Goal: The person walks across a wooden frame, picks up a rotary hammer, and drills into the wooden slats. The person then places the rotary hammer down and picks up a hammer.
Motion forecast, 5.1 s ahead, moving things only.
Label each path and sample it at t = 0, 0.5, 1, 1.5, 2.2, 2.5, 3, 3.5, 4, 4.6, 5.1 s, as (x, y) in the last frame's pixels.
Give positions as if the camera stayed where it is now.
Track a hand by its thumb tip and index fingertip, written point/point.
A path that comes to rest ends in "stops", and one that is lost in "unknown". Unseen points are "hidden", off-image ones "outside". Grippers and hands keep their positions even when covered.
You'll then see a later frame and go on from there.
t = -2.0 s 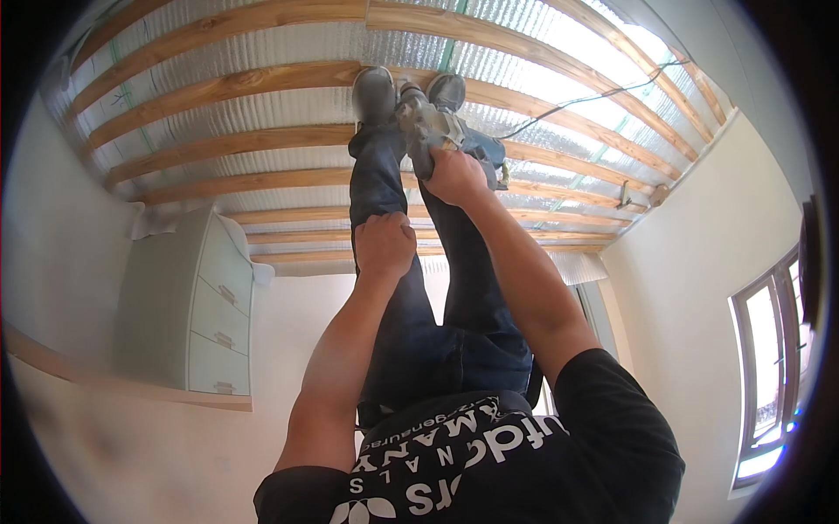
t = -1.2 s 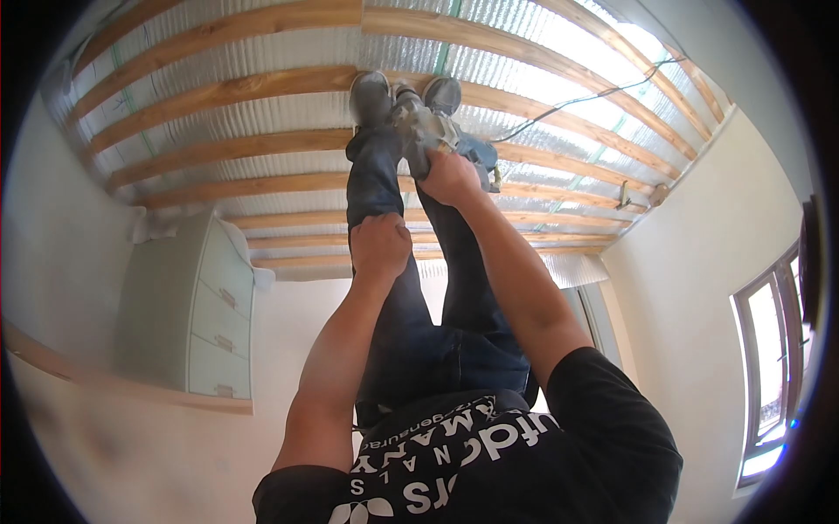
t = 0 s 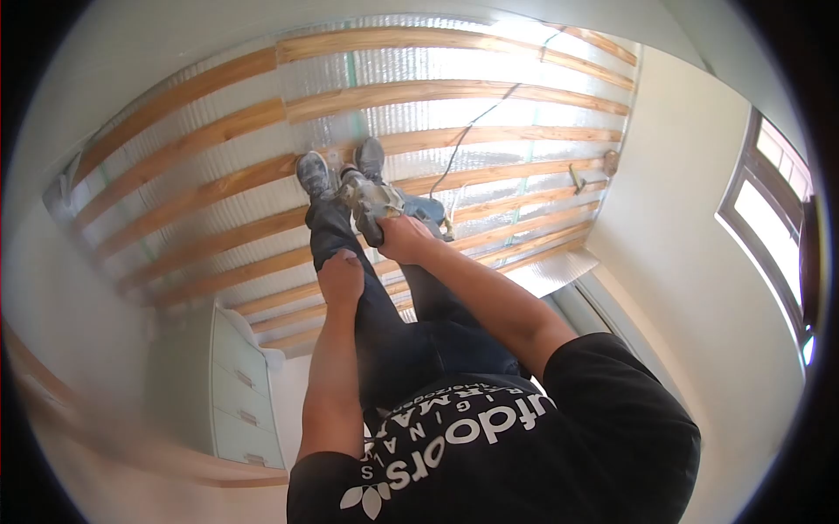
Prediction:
blue and grey corded rotary hammer: (375, 202) (484, 236) (525, 235) (533, 249) (547, 251) (532, 238) (539, 246) (530, 238) (524, 230) (329, 160) (296, 132)
left hand: (350, 257)/(352, 257) (280, 327)/(275, 317) (286, 401)/(281, 386) (297, 396)/(292, 381) (294, 394)/(286, 376) (292, 395)/(287, 379) (298, 384)/(290, 365) (291, 387)/(283, 372) (272, 364)/(266, 347) (248, 233)/(253, 224) (313, 216)/(308, 207)
right hand: (380, 243)/(383, 233) (486, 280)/(482, 257) (524, 263)/(524, 251) (534, 276)/(531, 260) (548, 283)/(543, 261) (530, 262)/(531, 248) (539, 276)/(535, 255) (528, 263)/(527, 248) (526, 264)/(528, 244) (360, 206)/(365, 173) (326, 164)/(329, 145)

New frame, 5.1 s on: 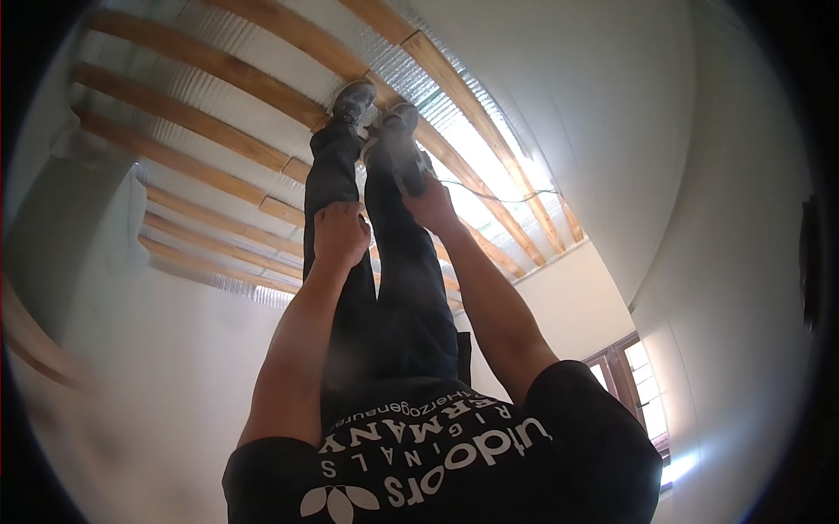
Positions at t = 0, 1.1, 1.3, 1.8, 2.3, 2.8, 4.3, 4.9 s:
blue and grey corded rotary hammer: (405, 152) (397, 134) stops
left hand: (361, 223)/(359, 210) (370, 211)/(368, 203) (371, 209)/(369, 202) (371, 204)/(368, 198) (367, 204)/(366, 197) (373, 205)/(369, 198) (367, 206)/(366, 202) (367, 208)/(366, 205)
right hand: (407, 200)/(415, 185) (403, 175)/(410, 164) (400, 177)/(408, 165) (396, 177)/(404, 165) (395, 178)/(403, 165) (398, 179)/(406, 167) (397, 172)/(404, 157) (399, 169)/(405, 159)

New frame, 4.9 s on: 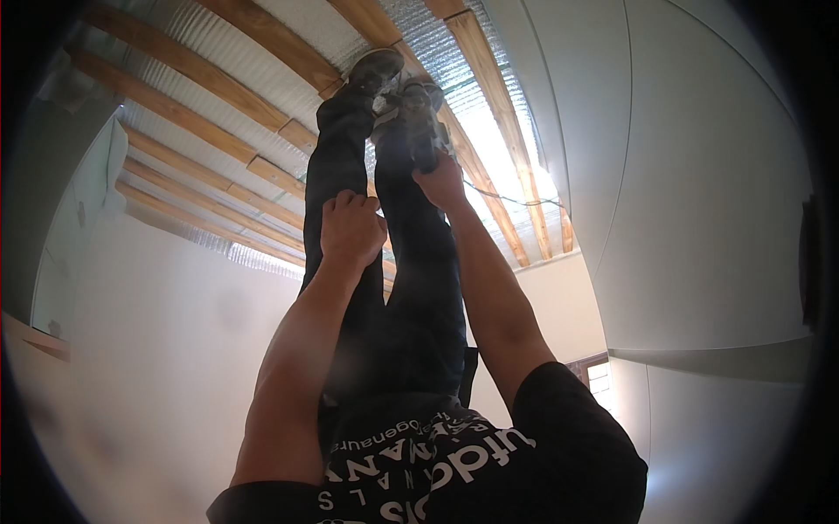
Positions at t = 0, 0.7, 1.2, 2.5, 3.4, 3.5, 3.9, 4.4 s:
blue and grey corded rotary hammer: (419, 128) (422, 127) (425, 132) (521, 278) (496, 349) (485, 344) (477, 345) (511, 352)
left hand: (373, 215)/(372, 209) (376, 218)/(374, 211) (378, 213)/(375, 206) (238, 248)/(242, 224) (236, 403)/(223, 350) (247, 412)/(234, 363) (311, 396)/(302, 359) (446, 453)/(447, 404)
right hand: (416, 170)/(425, 157) (414, 170)/(427, 153) (420, 178)/(431, 161) (498, 336)/(514, 302) (479, 365)/(478, 351) (471, 360)/(469, 345) (467, 358)/(462, 346) (495, 368)/(486, 355)

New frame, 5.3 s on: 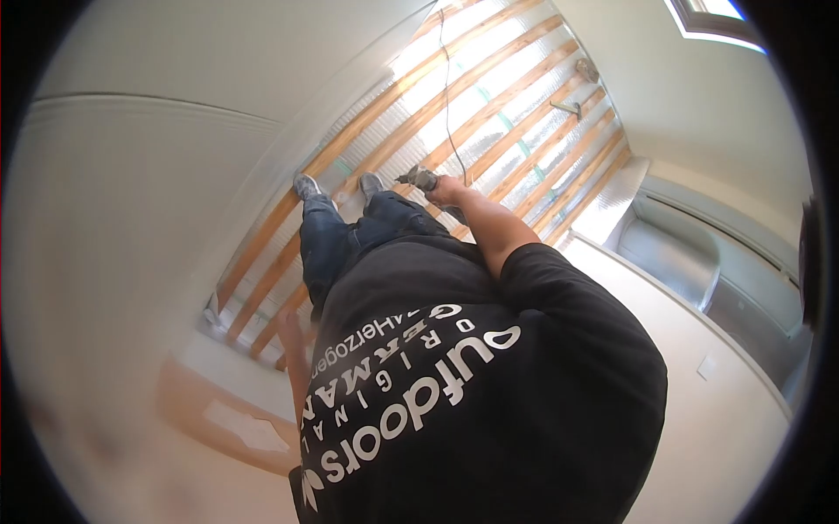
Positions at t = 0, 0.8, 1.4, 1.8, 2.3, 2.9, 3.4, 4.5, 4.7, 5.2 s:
blue and grey corded rotary hammer: (426, 181) (418, 174) (424, 180) (424, 180) (423, 178) (411, 171) (372, 157) (344, 172) stops
left hand: (295, 314)/(295, 309) (303, 320)/(300, 313) (306, 315)/(305, 311) (301, 310)/(299, 305) (309, 318)/(307, 313) (315, 314)/(311, 309) (294, 229)/(295, 224) (328, 208)/(327, 207) stops
right hand: (429, 198)/(433, 196) (421, 192)/(425, 188) (428, 195)/(432, 191) (431, 196)/(433, 192) (432, 197)/(434, 190) (420, 187)/(423, 181) (360, 178)/(360, 176) (325, 183)/(323, 186) stops

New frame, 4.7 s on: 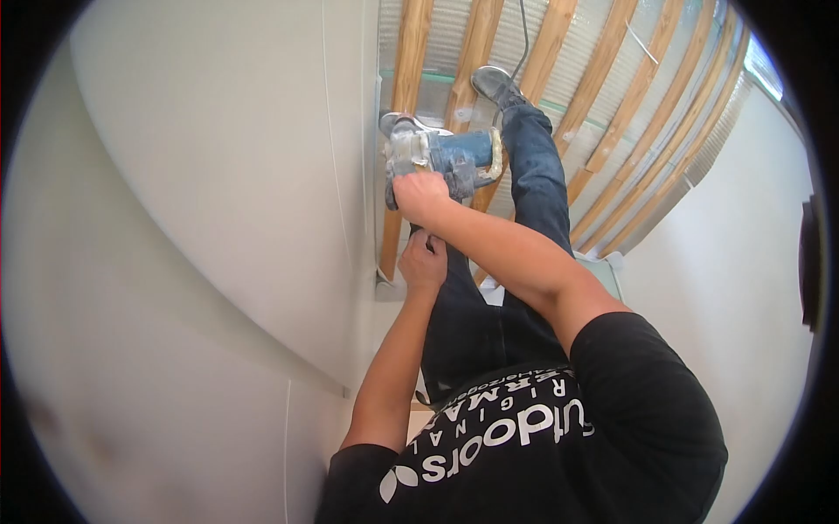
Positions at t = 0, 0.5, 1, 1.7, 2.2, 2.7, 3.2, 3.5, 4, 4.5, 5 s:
left hand: (433, 238)/(431, 234) (426, 237)/(422, 232) (427, 230)/(422, 231) (416, 230)/(414, 227) (416, 231)/(416, 227) (418, 232)/(417, 227) (416, 233)/(416, 227) stops

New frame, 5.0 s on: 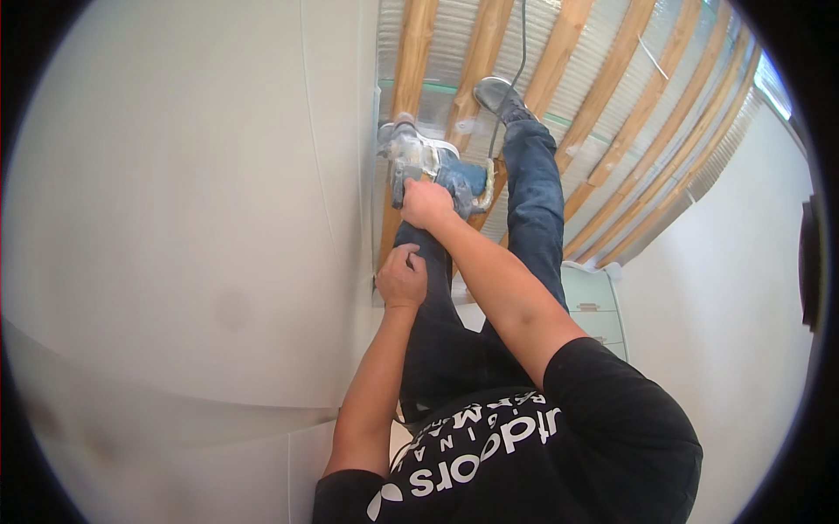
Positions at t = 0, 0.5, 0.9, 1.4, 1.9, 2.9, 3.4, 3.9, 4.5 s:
blue and grey corded rotary hammer: (423, 161) (425, 164) (426, 166) (503, 189) (779, 242) hidden hidden hidden hidden
left hand: (413, 255)/(415, 248) (417, 253)/(418, 247) (409, 252)/(408, 245) (408, 263)/(410, 252) (369, 345)/(367, 323) unknown
right hand: (410, 205)/(413, 197) (407, 209)/(410, 201) (405, 215)/(409, 209) (508, 258)/(507, 234) (763, 303)/(767, 271) unknown

